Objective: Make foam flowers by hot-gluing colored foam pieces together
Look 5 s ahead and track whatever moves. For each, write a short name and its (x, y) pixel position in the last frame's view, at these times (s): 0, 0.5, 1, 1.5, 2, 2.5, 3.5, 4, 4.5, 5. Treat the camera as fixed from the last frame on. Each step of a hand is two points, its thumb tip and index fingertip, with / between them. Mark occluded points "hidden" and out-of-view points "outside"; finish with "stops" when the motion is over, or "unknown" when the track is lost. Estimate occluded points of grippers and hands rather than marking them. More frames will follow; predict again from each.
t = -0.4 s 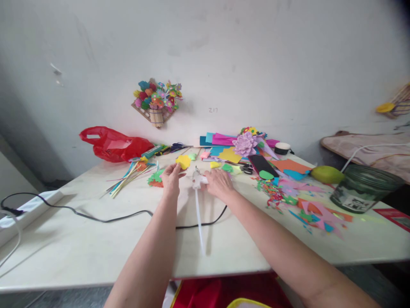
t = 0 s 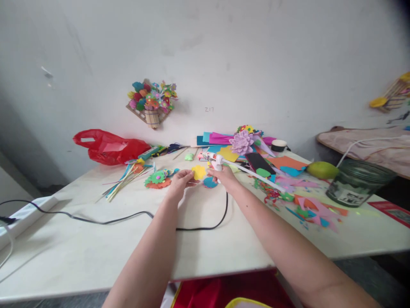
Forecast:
yellow foam flower: (199, 173) (201, 173) (192, 169) (191, 169) (190, 168) (191, 169) (191, 169) (191, 169) (190, 169) (185, 166)
left hand: (195, 172)/(194, 174) (199, 175)/(197, 177) (192, 170)/(189, 173) (190, 169)/(187, 172) (190, 169)/(187, 172) (191, 170)/(188, 173) (192, 170)/(189, 173) (191, 170)/(188, 173) (190, 169)/(187, 173) (183, 168)/(181, 171)
right hand: (208, 170)/(209, 167) (207, 171)/(209, 166) (207, 170)/(209, 174) (206, 173)/(211, 179) (204, 174)/(208, 177) (205, 174)/(211, 178) (204, 175)/(209, 179) (205, 174)/(210, 179) (205, 174)/(210, 179) (207, 175)/(211, 173)

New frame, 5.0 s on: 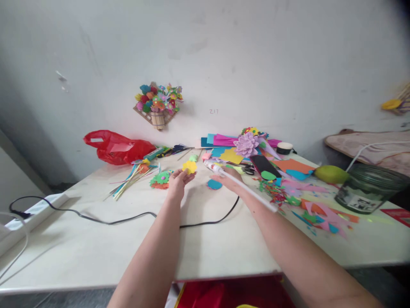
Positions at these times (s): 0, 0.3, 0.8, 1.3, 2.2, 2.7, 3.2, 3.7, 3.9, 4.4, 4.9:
yellow foam flower: (190, 167) (186, 165) (197, 168) (198, 168) (202, 169) (204, 171) (205, 172) stops
white hot glue gun: (215, 169) (198, 185) (199, 193) stops
left hand: (188, 169)/(186, 172) (184, 167)/(182, 170) (195, 170)/(195, 171) (197, 170)/(196, 171) (201, 171)/(200, 172) (203, 172)/(202, 173) (205, 173)/(205, 173) stops
right hand: (212, 176)/(216, 174) (207, 191)/(201, 182) (220, 173)/(218, 173) (218, 177)/(215, 179) (216, 166)/(216, 166) (216, 168)/(216, 165) (209, 168)/(208, 168) (208, 169)/(206, 167) (209, 169)/(208, 164) (210, 168)/(208, 171) (208, 170)/(210, 174)

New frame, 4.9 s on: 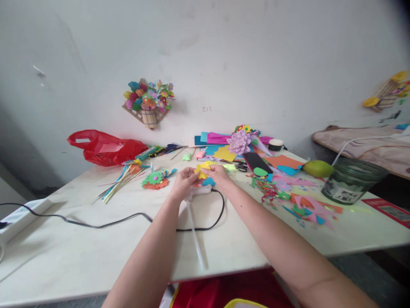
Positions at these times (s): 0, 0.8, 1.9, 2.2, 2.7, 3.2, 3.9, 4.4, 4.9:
right hand: (201, 169)/(203, 172) (203, 167)/(206, 175) (200, 169)/(207, 176) (198, 172)/(208, 176) (202, 167)/(205, 175) (201, 168)/(210, 176) (203, 166)/(207, 174) (200, 171)/(205, 175) (203, 167)/(213, 174)

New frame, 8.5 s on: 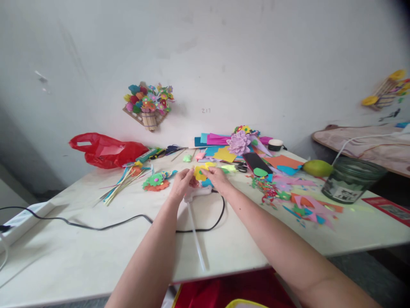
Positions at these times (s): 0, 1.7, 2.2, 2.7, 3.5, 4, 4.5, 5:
yellow foam flower: (201, 174) (204, 172) (204, 172) (203, 172) (195, 167) (167, 166) (157, 176) (157, 177)
small green flower center: (201, 173) hidden (204, 172) (200, 170) (195, 167) (167, 166) (157, 176) (157, 177)
left hand: (195, 169)/(195, 178) (200, 177)/(199, 180) (200, 177)/(199, 180) (199, 176)/(198, 178) (190, 170)/(191, 173) (163, 169)/(165, 171) (152, 177)/(151, 180) (167, 161)/(164, 166)

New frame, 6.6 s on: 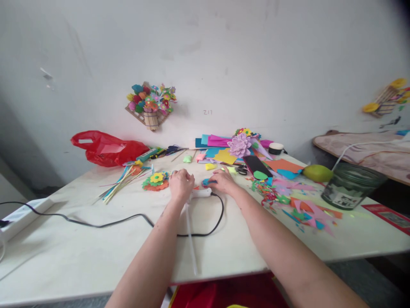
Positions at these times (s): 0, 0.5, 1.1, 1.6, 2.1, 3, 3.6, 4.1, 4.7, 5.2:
green foam circle: hidden hidden (223, 172) (221, 172) (224, 167) hidden hidden hidden (241, 172) (241, 172)
magenta foam piece: (218, 177) (218, 177) (218, 177) (218, 177) (218, 177) (218, 177) (215, 175) (214, 175) (212, 171) (208, 168)
left hand: (191, 176)/(190, 179) (193, 174)/(191, 178) (190, 175)/(192, 167) (191, 176)/(193, 168) (192, 177)/(195, 169) (192, 176)/(195, 169) (193, 177)/(196, 170) (193, 177)/(196, 169) (193, 177)/(196, 169) (203, 177)/(200, 164)
right hand: (208, 184)/(207, 184) (218, 171)/(214, 171) (232, 177)/(226, 167) (220, 177)/(218, 169) (229, 165)/(226, 162) (230, 180)/(223, 176) (227, 174)/(222, 171) (223, 179)/(216, 175) (219, 173)/(218, 175) (218, 166)/(216, 167)

